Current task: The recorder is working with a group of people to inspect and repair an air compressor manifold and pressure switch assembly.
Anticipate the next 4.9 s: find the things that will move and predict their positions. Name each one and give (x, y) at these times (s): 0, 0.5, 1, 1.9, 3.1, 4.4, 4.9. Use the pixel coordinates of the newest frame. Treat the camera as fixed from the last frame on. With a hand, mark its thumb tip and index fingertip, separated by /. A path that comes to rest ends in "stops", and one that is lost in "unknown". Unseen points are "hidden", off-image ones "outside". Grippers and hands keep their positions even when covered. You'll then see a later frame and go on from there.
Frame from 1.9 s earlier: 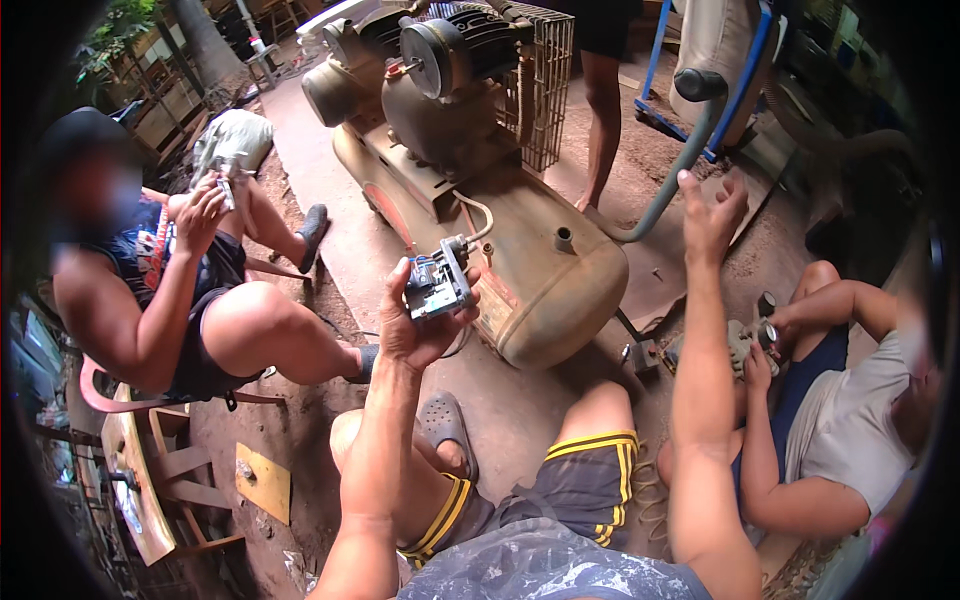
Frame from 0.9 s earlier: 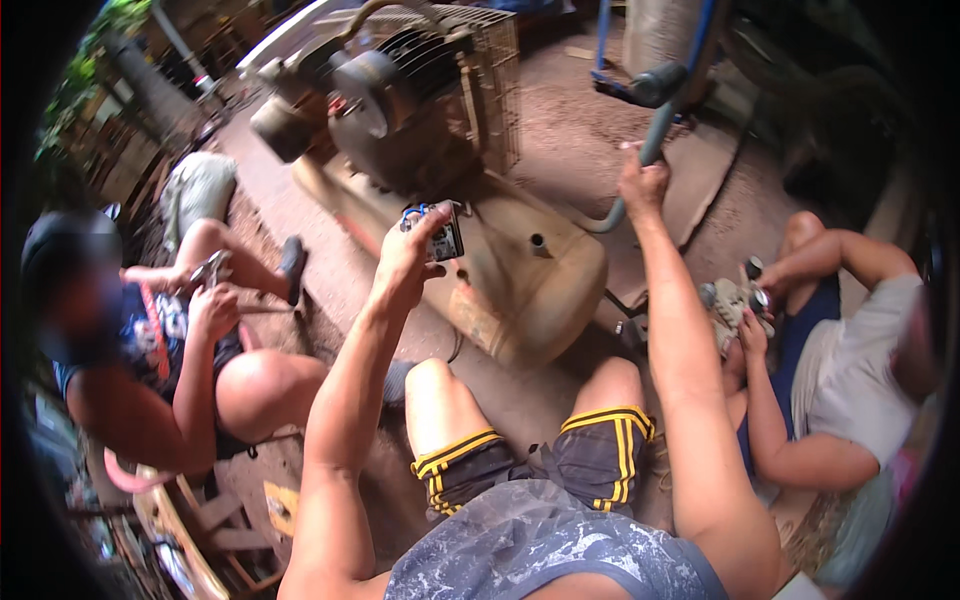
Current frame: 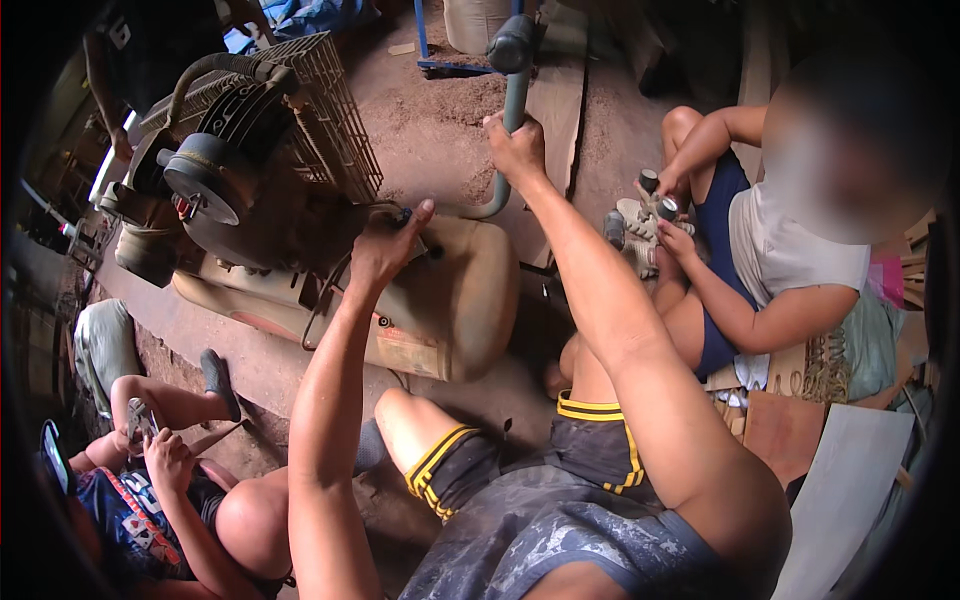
left hand: (429, 210)/(398, 219) (413, 237)/(385, 215) (410, 224)/(381, 216) (450, 350)/(446, 310) (345, 537)/(451, 498) (506, 301)/(493, 286) (506, 302)/(495, 291)

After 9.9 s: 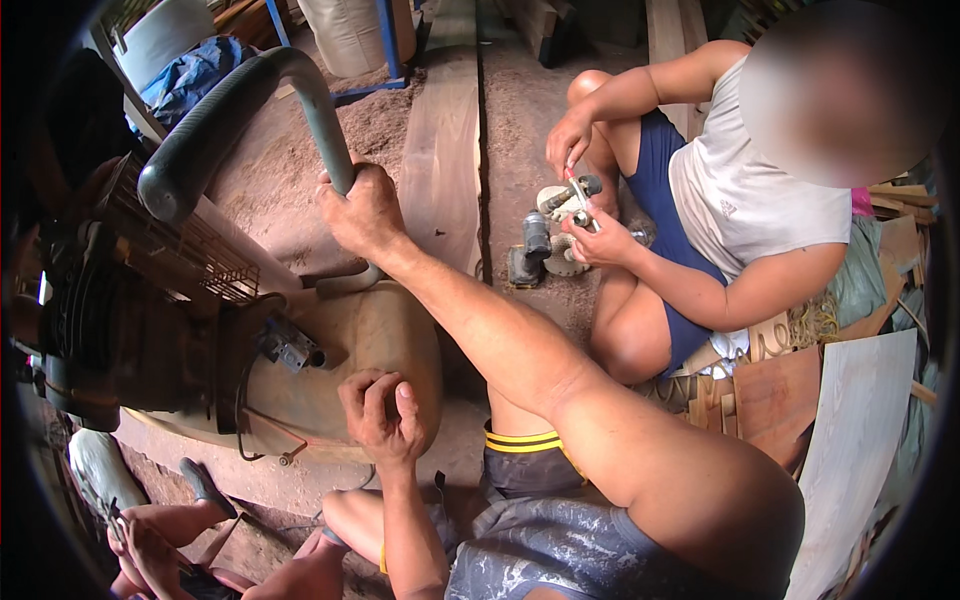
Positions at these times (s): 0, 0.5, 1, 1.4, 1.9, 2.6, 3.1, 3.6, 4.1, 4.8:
metal manifold with gauges and red valve: (582, 202) (582, 202) (582, 202) (582, 202) (582, 202) (582, 202) (581, 221) (578, 283) (517, 379) (507, 407)
left hand: (405, 382)/(394, 377) (403, 380)/(394, 377) (402, 380)/(394, 377) (402, 379)/(395, 377) (405, 380)/(396, 377) (400, 380)/(396, 377) (393, 377)/(388, 375) (469, 375)/(418, 344) (532, 380)/(476, 346) (498, 391)/(476, 350)
right hand: (325, 187)/(331, 180) (326, 188)/(330, 181) (326, 186)/(331, 182) (324, 188)/(328, 183) (325, 190)/(330, 180) (598, 160)/(596, 174) (570, 185)/(566, 181) (576, 245)/(564, 225) (549, 359)/(532, 317) (505, 370)/(498, 353)

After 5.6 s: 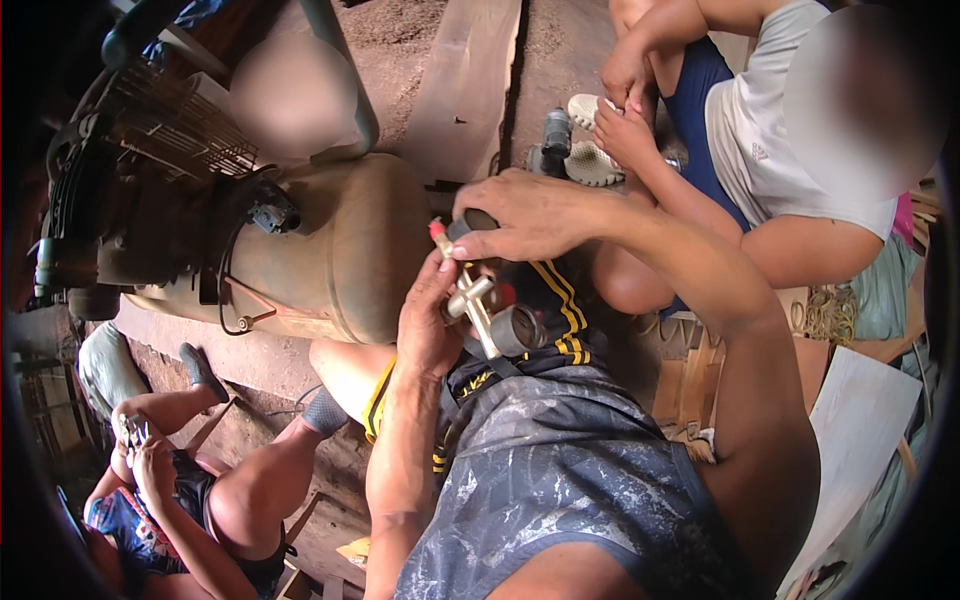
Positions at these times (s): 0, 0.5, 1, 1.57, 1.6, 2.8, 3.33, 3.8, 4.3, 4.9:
metal manifold with gauges and red valve: (474, 297) (496, 302) (505, 298) (507, 306) (507, 306) (509, 315) (487, 317) (479, 304) (487, 284) (491, 287)
left hand: (446, 259)/(470, 242) (485, 272)/(483, 246) (494, 271)/(482, 241) (499, 280)/(489, 251) (499, 281)/(489, 252) (510, 351)/(473, 261) (500, 307)/(478, 262) (502, 318)/(471, 268) (512, 300)/(481, 251) (510, 302)/(483, 263)
right hand: (461, 251)/(475, 221) (512, 269)/(499, 240) (521, 262)/(495, 234) (530, 280)/(502, 246) (529, 280)/(501, 246) (519, 273)/(516, 276) (513, 245)/(508, 272) (536, 246)/(503, 227) (564, 310)/(539, 271) (558, 334)/(527, 293)

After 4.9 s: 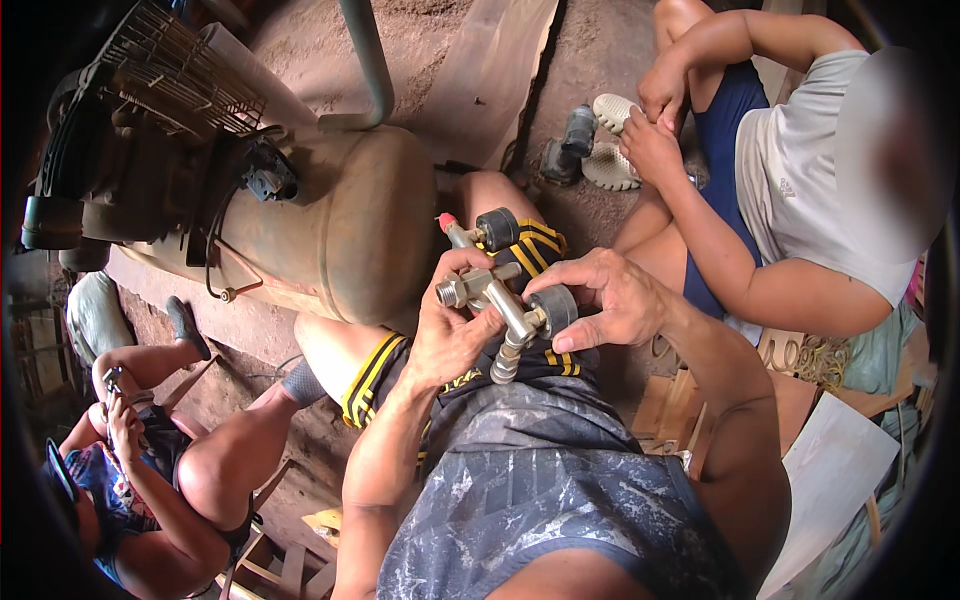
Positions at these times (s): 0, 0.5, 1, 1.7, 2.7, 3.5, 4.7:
metal manifold with gauges and red valve: (492, 288) (491, 308) (490, 317) (487, 302) (486, 290) (467, 316) (478, 275)
left hand: (509, 306)/(487, 260) (511, 297)/(496, 295) (499, 299)/(488, 303) (481, 287)/(475, 294) (491, 279)/(480, 282) (519, 337)/(513, 326) (506, 304)/(507, 281)
right hand: (556, 350)/(529, 299) (531, 310)/(537, 315) (534, 306)/(535, 323) (533, 289)/(529, 309) (568, 248)/(523, 274) (526, 280)/(540, 309) (527, 288)/(520, 300)

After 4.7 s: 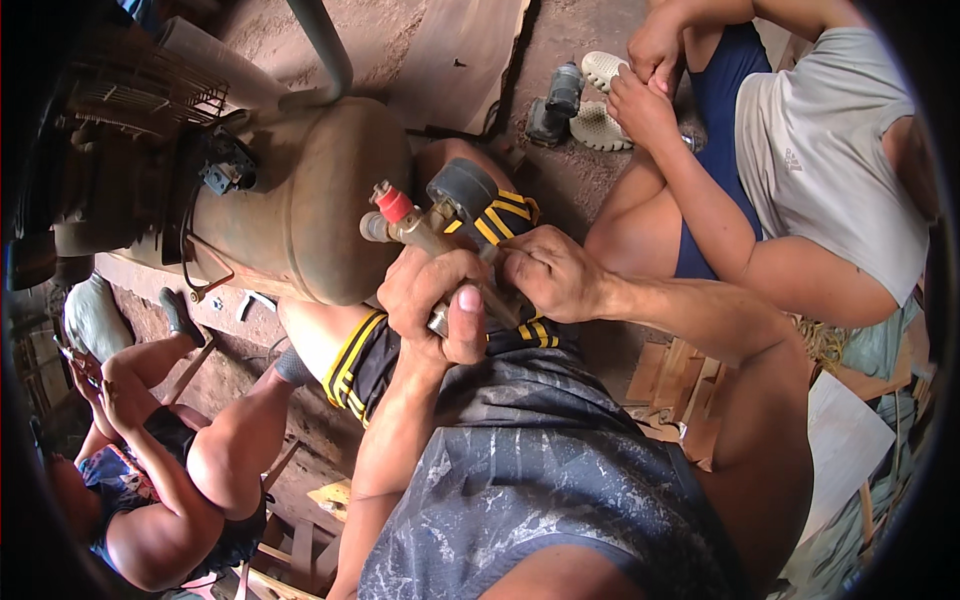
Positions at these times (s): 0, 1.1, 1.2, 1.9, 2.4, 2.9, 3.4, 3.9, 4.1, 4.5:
metal manifold with gauges and red valve: (447, 255) (453, 251) (455, 246) (455, 228) (495, 247) (490, 253) (489, 239) (509, 251) (556, 276) (518, 258)
left hand: (474, 289)/(476, 263) (437, 256)/(449, 232) (432, 247)/(451, 231) (409, 209)/(441, 197) (435, 211)/(463, 224) (437, 225)/(458, 232) (462, 218)/(469, 221) (534, 299)/(551, 280) (549, 329)/(565, 313) (523, 273)/(534, 265)
right hand: (502, 266)/(497, 278) (499, 247)/(520, 272) (500, 244)/(521, 270) (495, 218)/(497, 232) (518, 218)/(517, 198) (523, 236)/(527, 220) (550, 250)/(546, 232) (565, 342)/(549, 312) (561, 394)/(541, 373) (528, 352)/(522, 327)

